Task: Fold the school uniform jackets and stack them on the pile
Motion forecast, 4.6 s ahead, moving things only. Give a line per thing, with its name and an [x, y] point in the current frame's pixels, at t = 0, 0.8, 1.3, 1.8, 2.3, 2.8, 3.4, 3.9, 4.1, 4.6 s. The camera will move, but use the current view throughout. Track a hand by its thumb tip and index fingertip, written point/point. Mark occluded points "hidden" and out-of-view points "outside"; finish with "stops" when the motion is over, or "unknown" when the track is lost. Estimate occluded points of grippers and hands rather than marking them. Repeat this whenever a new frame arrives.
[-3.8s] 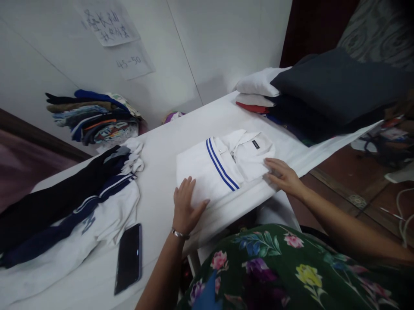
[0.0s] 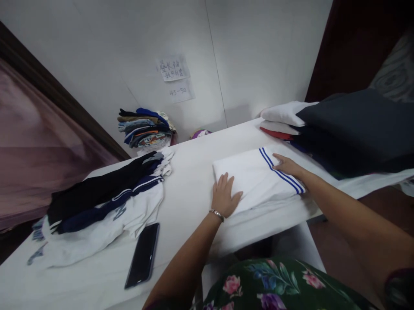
white uniform jacket with blue stripes: [256, 180] [254, 182] [254, 182] [254, 182] [254, 182] [258, 184] [239, 183] [230, 187] [230, 186] [237, 183]
left hand: [238, 193]/[233, 180] [240, 191]/[235, 180] [242, 178]/[234, 170] [238, 167]/[232, 164] [227, 167]/[220, 165] [223, 171]/[221, 179] [214, 174]/[208, 170] unknown
right hand: [273, 167]/[273, 155] [257, 194]/[255, 182] [239, 167]/[239, 157] [248, 163]/[251, 159] [248, 163]/[250, 160] [276, 159]/[280, 154] [271, 172]/[270, 158] [252, 165]/[256, 158] [244, 167]/[251, 158] [256, 168]/[258, 156]

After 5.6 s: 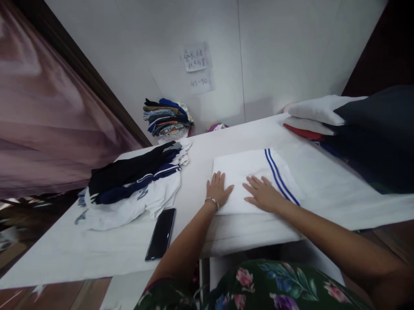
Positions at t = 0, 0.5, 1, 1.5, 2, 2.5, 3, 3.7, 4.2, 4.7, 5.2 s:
left hand: [232, 186]/[224, 175] [238, 169]/[230, 163] [236, 168]/[229, 163] [229, 163]/[221, 160] [229, 162]/[221, 159] [225, 163]/[219, 159] [219, 186]/[213, 183] [225, 198]/[214, 193] [212, 204]/[211, 197] [220, 214]/[219, 203] [209, 196]/[208, 190]
right hand: [246, 195]/[243, 181] [241, 176]/[241, 165] [251, 163]/[254, 156] [248, 159]/[251, 155] [252, 158]/[254, 154] [258, 187]/[257, 176] [260, 187]/[259, 179] [266, 190]/[263, 180] [287, 208]/[283, 192] [278, 213]/[271, 198] [293, 179]/[297, 168]

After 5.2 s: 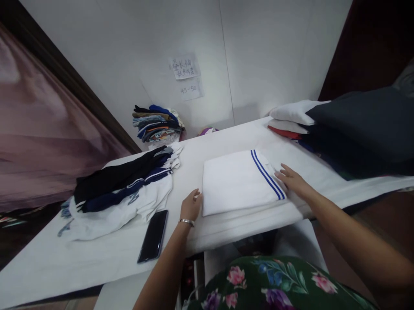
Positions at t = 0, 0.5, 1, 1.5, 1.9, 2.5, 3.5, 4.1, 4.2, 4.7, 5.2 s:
left hand: [200, 195]/[199, 190] [211, 184]/[208, 188] [198, 196]/[199, 183] [205, 191]/[210, 180] [202, 178]/[205, 171] [212, 173]/[211, 178] [233, 174]/[225, 167] [221, 175]/[215, 171] [214, 177]/[210, 174] [216, 185]/[212, 186] [221, 188]/[216, 188]
right hand: [275, 173]/[279, 163] [267, 167]/[266, 164] [277, 174]/[274, 161] [268, 181]/[258, 171] [268, 164]/[261, 158] [267, 161]/[270, 162] [248, 166]/[250, 160] [264, 180]/[263, 170] [264, 181]/[263, 171] [266, 179]/[265, 169] [274, 177]/[275, 168]

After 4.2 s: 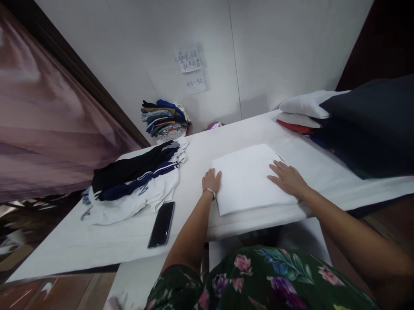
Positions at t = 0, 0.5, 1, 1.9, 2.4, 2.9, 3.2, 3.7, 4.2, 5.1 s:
white uniform jacket with blue stripes: [252, 179] [252, 179] [250, 179] [253, 177] [252, 175] [253, 173] [254, 169] [260, 155] [255, 174] [246, 183]
left hand: [219, 172]/[215, 169] [220, 179]/[217, 181] [225, 183]/[220, 183] [226, 181]/[224, 179] [226, 179]/[229, 178] [214, 181]/[210, 178] [220, 183]/[217, 168] [229, 161]/[231, 154] [225, 153]/[226, 149] [218, 172]/[218, 174]
right hand: [269, 177]/[269, 167] [272, 175]/[271, 165] [280, 174]/[282, 164] [261, 207]/[250, 190] [253, 203]/[241, 185] [259, 188]/[246, 178] [258, 181]/[244, 171] [266, 148]/[253, 141] [248, 131]/[246, 132] [271, 160]/[275, 161]

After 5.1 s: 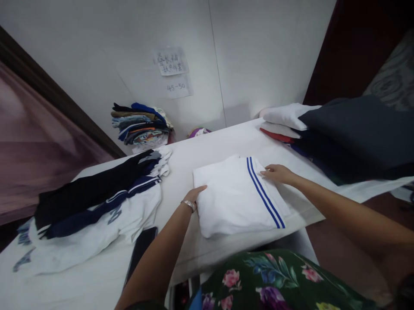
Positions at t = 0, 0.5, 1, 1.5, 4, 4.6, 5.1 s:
right hand: [260, 171]/[264, 171] [253, 169]/[252, 154] [249, 164]/[249, 155] [280, 184]/[277, 178] unknown

